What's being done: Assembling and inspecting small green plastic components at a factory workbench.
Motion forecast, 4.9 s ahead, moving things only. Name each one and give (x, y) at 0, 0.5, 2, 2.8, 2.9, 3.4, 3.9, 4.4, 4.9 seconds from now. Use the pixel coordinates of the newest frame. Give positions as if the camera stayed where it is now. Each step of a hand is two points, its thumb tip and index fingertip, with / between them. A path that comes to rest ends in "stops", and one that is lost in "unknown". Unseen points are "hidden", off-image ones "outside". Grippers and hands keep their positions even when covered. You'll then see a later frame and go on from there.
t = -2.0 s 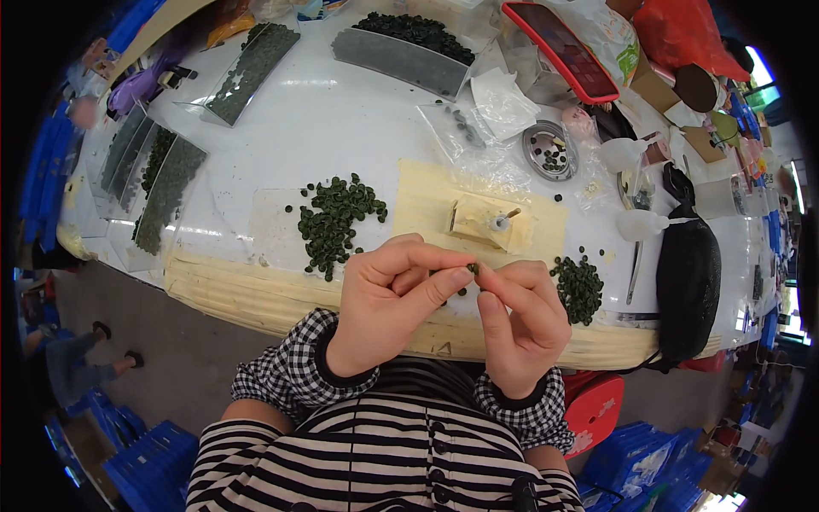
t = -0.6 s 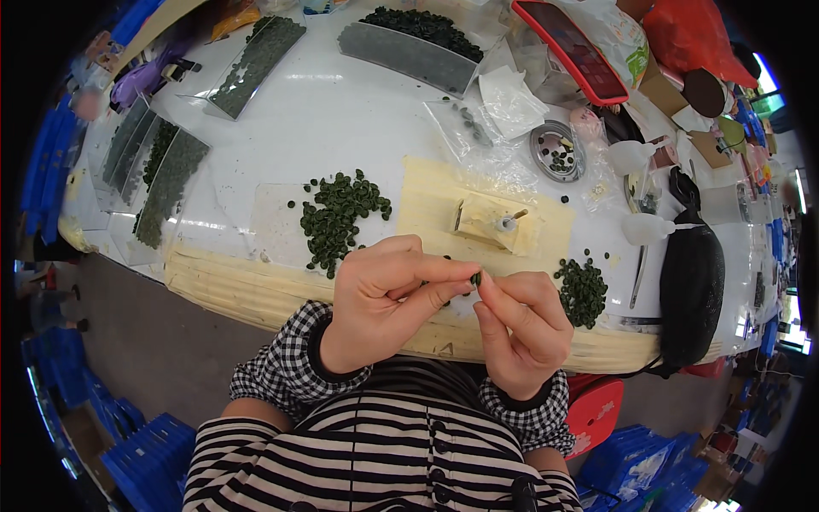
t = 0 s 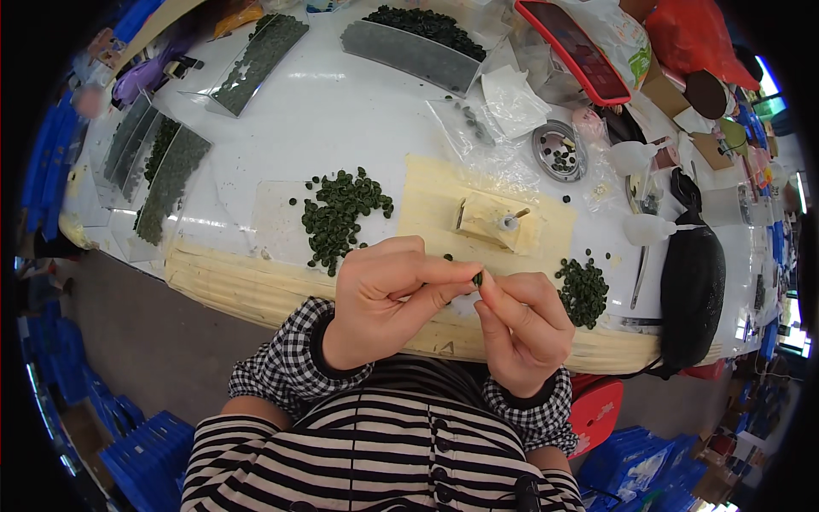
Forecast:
left hand: (461, 288)/(475, 265) (456, 285)/(474, 264) (461, 291)/(472, 267) (458, 287)/(471, 261) (459, 288)/(470, 263) (458, 288)/(474, 265) (459, 291)/(471, 267) (437, 278)/(450, 255) (359, 216)/(389, 195)

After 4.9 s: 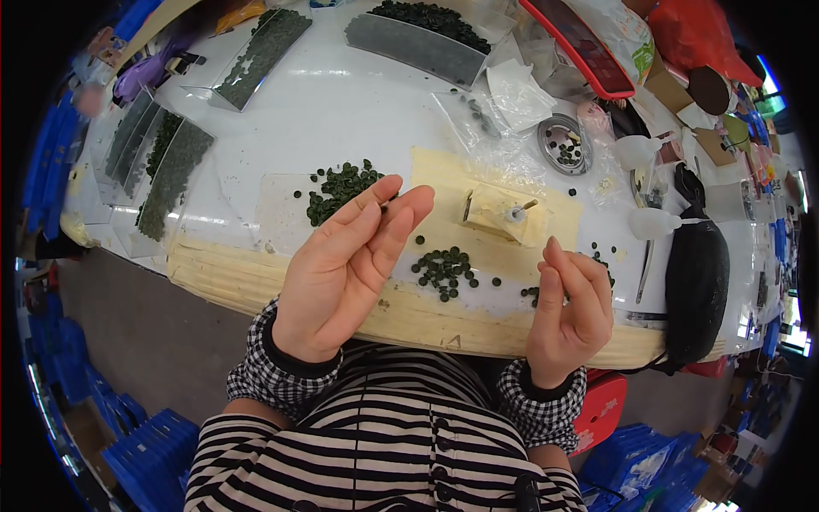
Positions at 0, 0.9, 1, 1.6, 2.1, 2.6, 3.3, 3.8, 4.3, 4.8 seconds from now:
small green plastic disc: hidden hidden hidden (461, 243) (466, 255) (472, 268) (476, 267) (470, 261) (444, 243) (456, 256)
glue applicator needle: (527, 206) (527, 206) (524, 206) (554, 255) (538, 262) (521, 269) (514, 264) (531, 212) stops
left hand: (366, 208)/(396, 187) (436, 224)/(464, 219) (439, 233)/(466, 218) (444, 243)/(464, 228) (451, 249)/(480, 235) (451, 268)/(479, 254) (455, 274)/(483, 252) (449, 260)/(474, 242) (426, 245)/(447, 227) (438, 256)/(459, 243)
right hand: (540, 268)/(553, 243) (533, 214)/(542, 195) (529, 214)/(537, 197) (579, 257)/(586, 240) unknown

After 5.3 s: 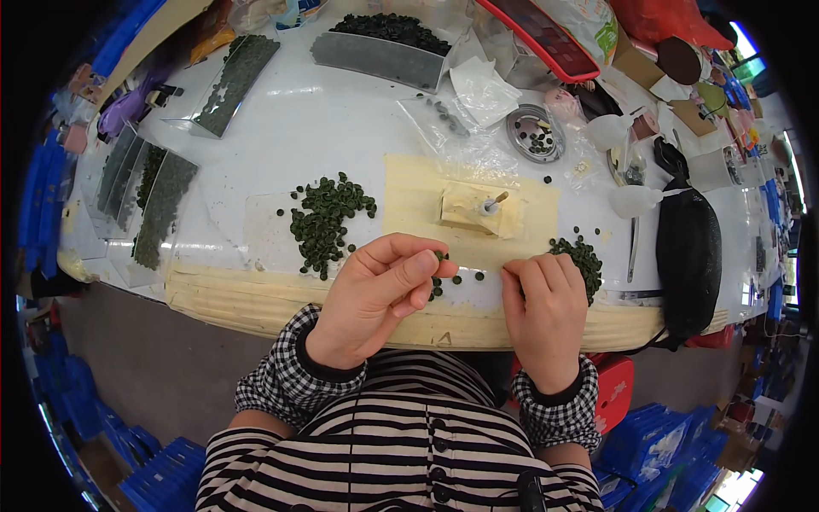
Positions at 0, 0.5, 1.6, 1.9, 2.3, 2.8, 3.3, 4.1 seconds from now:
small green plastic disc: (438, 256) (456, 273) stops
small green plastic cap: (488, 270) (468, 270) stops
left hand: (421, 257)/(440, 245) (442, 278)/(452, 262) stops
right hand: (509, 275)/(515, 271) (473, 281)/(482, 271) (471, 280)/(479, 271) (467, 287)/(468, 267) (467, 292)/(469, 264) stops

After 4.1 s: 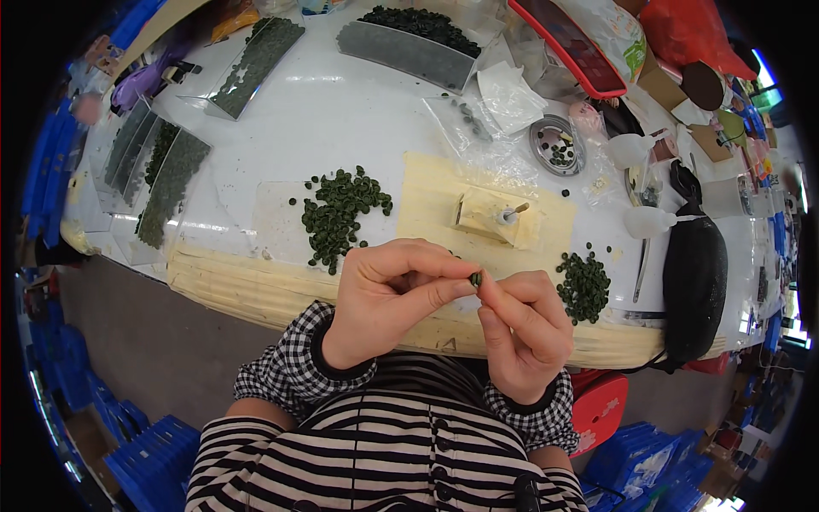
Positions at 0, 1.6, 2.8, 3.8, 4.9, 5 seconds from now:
left hand: (460, 288)/(470, 269) (461, 291)/(475, 273) (457, 286)/(474, 265) (454, 282)/(469, 264) (380, 219)/(421, 217) (397, 218)/(439, 212)
right hand: (476, 306)/(480, 276) (474, 308)/(476, 288) (483, 302)/(487, 277) (479, 301)/(482, 275) (525, 275)/(532, 250) (527, 270)/(535, 246)

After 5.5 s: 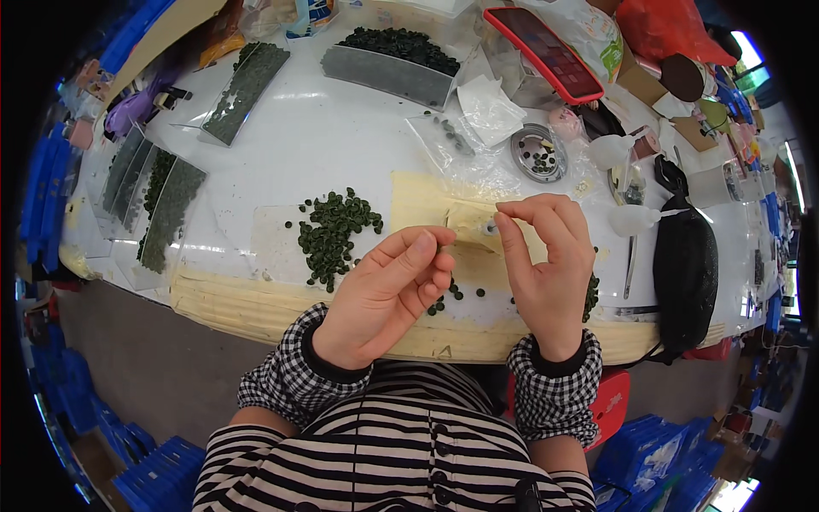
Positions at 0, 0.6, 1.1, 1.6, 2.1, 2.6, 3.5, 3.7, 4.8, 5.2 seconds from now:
glue applicator needle: (496, 216) (498, 281) (502, 274) (521, 244) (495, 220) (501, 223) stops
white tissue: (490, 110) (490, 110) (490, 110) (490, 110) (490, 110) (490, 110) (490, 110) (480, 114) (385, 174) (491, 79)
left hand: (416, 238)/(449, 230) (440, 261)/(465, 280) (446, 268)/(468, 256) (432, 262)/(469, 269) (420, 253)/(458, 284) (432, 258)/(465, 278) (391, 227)/(440, 236) (392, 210)/(434, 215) (381, 203)/(399, 206) (378, 196)/(401, 210)
right hand: (505, 223)/(512, 209) (524, 265)/(528, 258) (534, 257)/(525, 251) (549, 229)/(550, 232) (502, 220)/(517, 215) (467, 289)/(476, 268) (623, 169)/(591, 164) (491, 91)/(502, 94) (438, 203)/(392, 202) (498, 114)/(479, 103)

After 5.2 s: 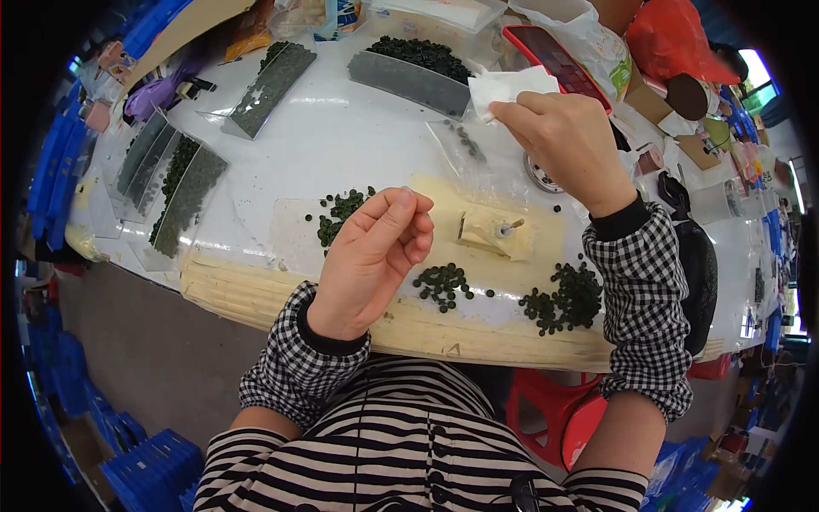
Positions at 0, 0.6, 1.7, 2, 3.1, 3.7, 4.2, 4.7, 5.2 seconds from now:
small green plastic disc: hidden hidden hidden (460, 273) (483, 287) (463, 259) (466, 266) stops
glue applicator needle: (514, 225) (514, 225) (514, 225) (514, 225) (514, 225) (514, 225) (510, 260) (500, 259) (523, 223)
white tissue: (509, 92) (513, 133) stops
left hand: (401, 193)/(421, 207) (410, 209)/(432, 203) (453, 300)/(473, 281) (443, 274)/(464, 258) (470, 296)/(482, 278) (451, 264)/(464, 247) (454, 270)/(468, 254) stops
right hand: (514, 125)/(497, 113) (565, 125)/(529, 123) (468, 320)/(504, 254) (492, 319)/(510, 265) (490, 288)/(497, 282) (528, 229)/(535, 212) (532, 249)/(535, 245) (520, 244)/(515, 243) (539, 216)/(545, 219)

